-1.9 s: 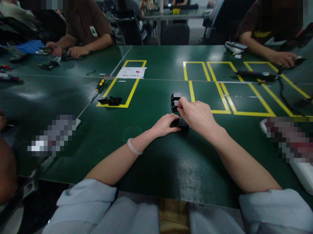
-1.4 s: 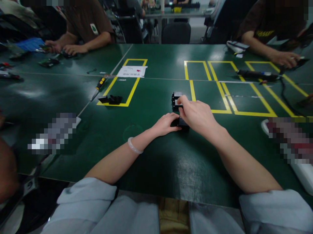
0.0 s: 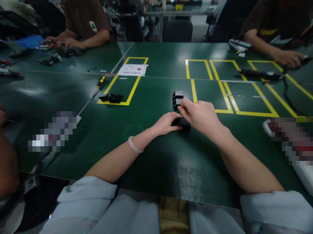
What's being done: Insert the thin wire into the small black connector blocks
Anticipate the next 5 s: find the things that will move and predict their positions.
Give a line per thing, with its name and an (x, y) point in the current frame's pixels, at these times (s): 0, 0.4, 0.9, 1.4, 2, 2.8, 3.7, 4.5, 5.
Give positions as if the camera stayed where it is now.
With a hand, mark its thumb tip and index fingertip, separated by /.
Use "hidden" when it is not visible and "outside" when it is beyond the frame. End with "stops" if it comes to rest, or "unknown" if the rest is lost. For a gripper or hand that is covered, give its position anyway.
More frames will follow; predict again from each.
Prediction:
right hand: (180, 107)/(183, 107) (179, 109)/(185, 110) (181, 110)/(181, 111) (179, 105)/(177, 103) (178, 103)/(181, 120) (177, 103)/(180, 114) (179, 111)/(177, 111) (183, 107)/(178, 105) (179, 109)/(174, 109)

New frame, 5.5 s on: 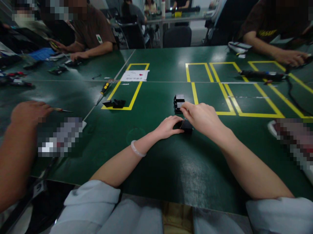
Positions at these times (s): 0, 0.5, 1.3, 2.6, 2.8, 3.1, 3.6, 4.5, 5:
right hand: (183, 109)/(183, 109) (180, 114)/(176, 112) (182, 112)/(178, 110) (181, 113)/(181, 112) (181, 113)/(181, 112) (185, 106)/(195, 111) (183, 108)/(188, 107) (181, 110)/(181, 110) (180, 113)/(183, 111)

